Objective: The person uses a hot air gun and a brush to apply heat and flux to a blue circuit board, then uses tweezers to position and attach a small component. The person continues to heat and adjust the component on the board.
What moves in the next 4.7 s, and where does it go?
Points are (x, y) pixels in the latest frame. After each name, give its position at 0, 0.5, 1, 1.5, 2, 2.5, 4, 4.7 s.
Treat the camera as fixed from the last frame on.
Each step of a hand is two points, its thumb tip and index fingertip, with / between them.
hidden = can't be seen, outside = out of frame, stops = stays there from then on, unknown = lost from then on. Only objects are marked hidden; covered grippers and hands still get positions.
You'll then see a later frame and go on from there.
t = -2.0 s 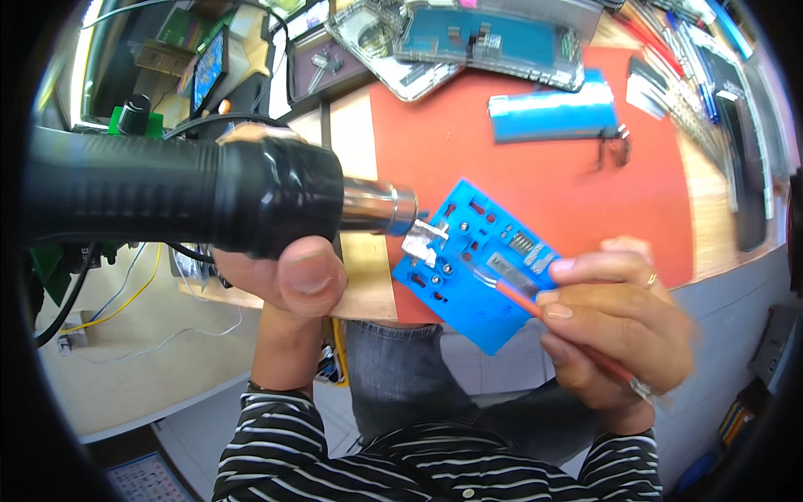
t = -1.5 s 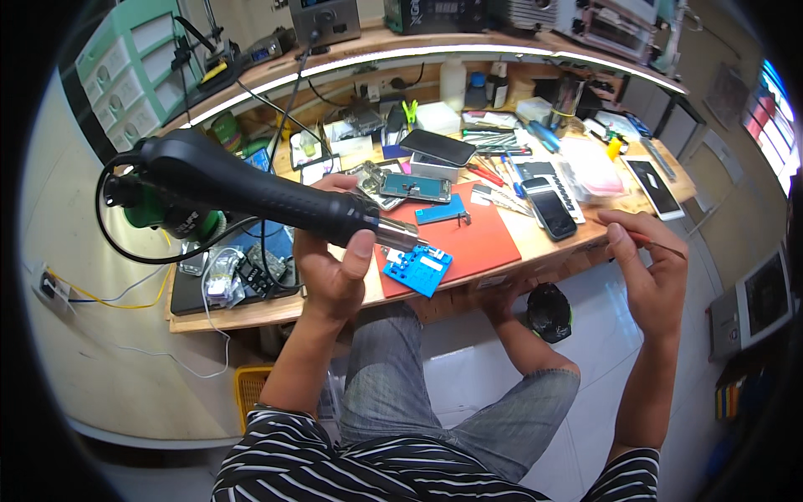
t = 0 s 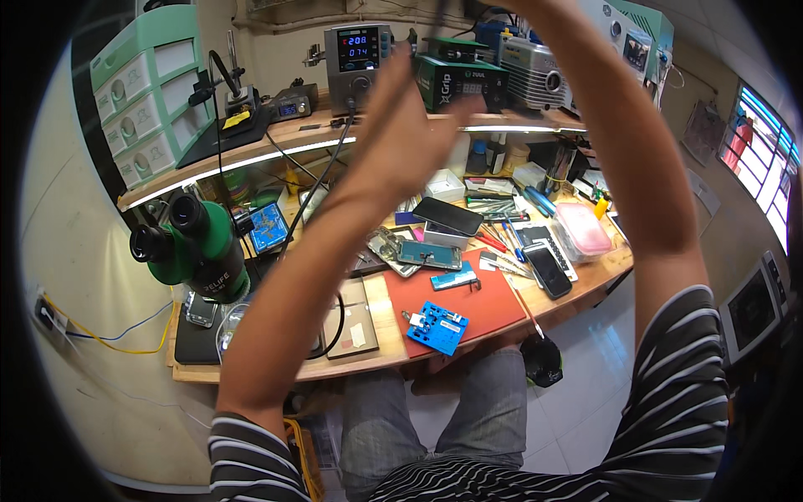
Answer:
black hot air gun: (418, 38) (402, 47) hidden hidden hidden hidden hidden hidden
left hand: (482, 103)/(394, 44) (437, 269)/(398, 219) (408, 328)/(391, 306) (426, 356)/(402, 330) (445, 373)/(418, 318) (412, 316)/(413, 305) (395, 331)/(409, 322) (410, 320)/(412, 304)
right hand: outside (405, 52)/(390, 34) unknown

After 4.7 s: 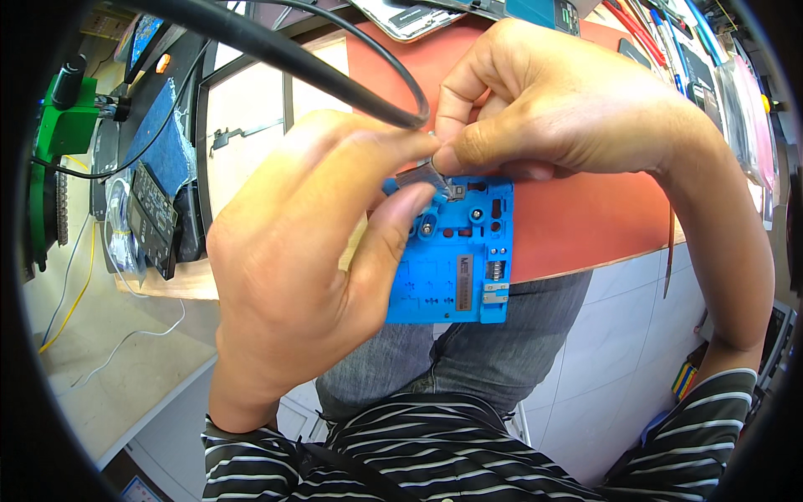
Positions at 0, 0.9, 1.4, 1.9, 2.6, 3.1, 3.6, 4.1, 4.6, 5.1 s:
blue circuit board fixture: (449, 251) (486, 244) (482, 243) (480, 264) (574, 398) (575, 394) (567, 346) (470, 222) (447, 212) (447, 212)
small flex cable component with foil tape: (429, 176) (447, 174) (448, 178) (427, 210) (594, 342) (592, 336) (514, 344) (392, 239) (395, 240) (402, 244)
left hand: (409, 187)/(419, 140) (450, 298)/(390, 143) (421, 194)/(422, 150) (375, 196)/(371, 145) (536, 377)/(554, 326) (533, 359)/(546, 312) (254, 308)/(248, 210) (374, 267)/(368, 206) (377, 276)/(374, 228) (379, 269)/(383, 226)
right hand: (451, 164)/(477, 172) (509, 346)/(564, 247) (462, 338)/(572, 197) (483, 342)/(564, 186) (613, 418)/(559, 369) (615, 412)/(559, 365) (573, 416)/(636, 344) (528, 296)/(498, 178) (496, 297)/(490, 216) (466, 253)/(443, 229)

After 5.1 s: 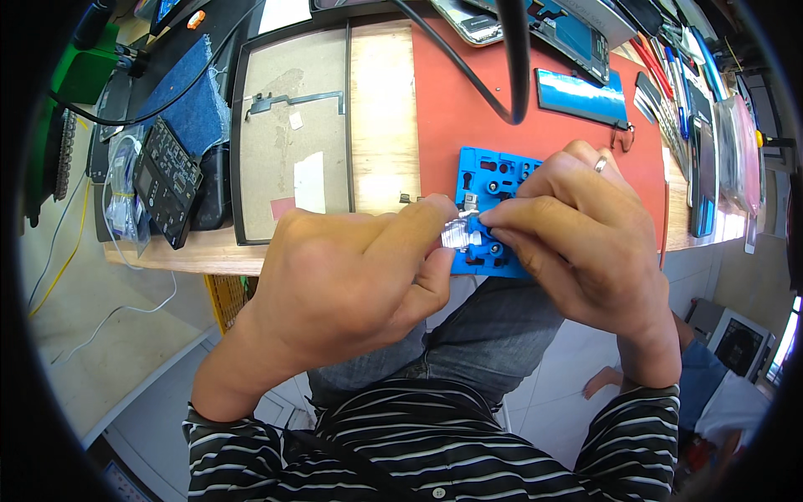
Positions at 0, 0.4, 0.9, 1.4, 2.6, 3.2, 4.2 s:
blue circuit board fixture: (502, 201) (502, 201) (502, 201) (502, 201) hidden (515, 216) (515, 216)
left hand: (428, 251)/(443, 210) (422, 251)/(448, 219) (390, 223)/(394, 209) (429, 215)/(417, 215) (437, 208)/(421, 219) (438, 206)/(424, 230) (441, 206)/(431, 220)
right hand: (510, 241)/(499, 218) (516, 243)/(501, 221) (518, 278)/(522, 202) (528, 284)/(572, 131) unknown

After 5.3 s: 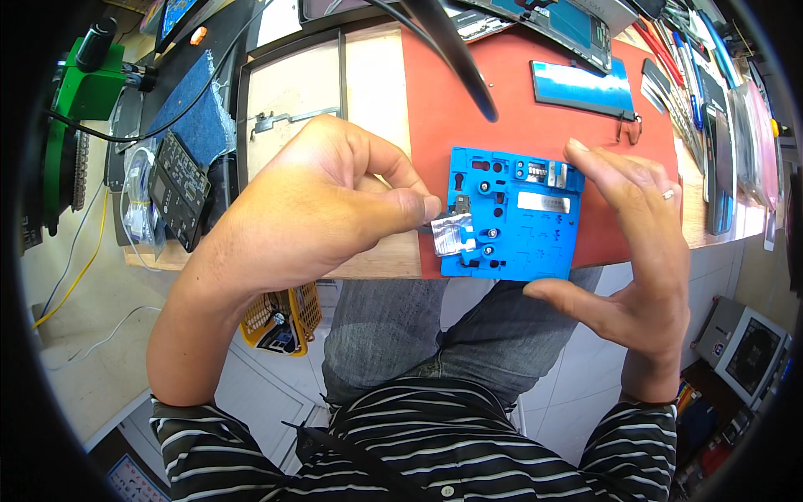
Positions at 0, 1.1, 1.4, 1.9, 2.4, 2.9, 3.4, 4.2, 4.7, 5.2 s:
small flex cable component with foil tape: (448, 230) (442, 230) (421, 229) (412, 225) (431, 230) (446, 227) stops
metal tweezers: hidden hidden (694, 120) (685, 120) (693, 109) (547, 227) (539, 226) stops
left hand: (430, 208)/(418, 222) (426, 195)/(416, 207) (417, 206)/(401, 219) (400, 206)/(392, 215) (413, 203)/(407, 218) (432, 204)/(424, 213) stops
right hand: (540, 296)/(574, 149) (539, 282)/(570, 145) (544, 264)/(578, 143) (680, 126)/(684, 113) (696, 147)/(700, 136) (572, 239)/(568, 222) (564, 234)/(559, 217) stops

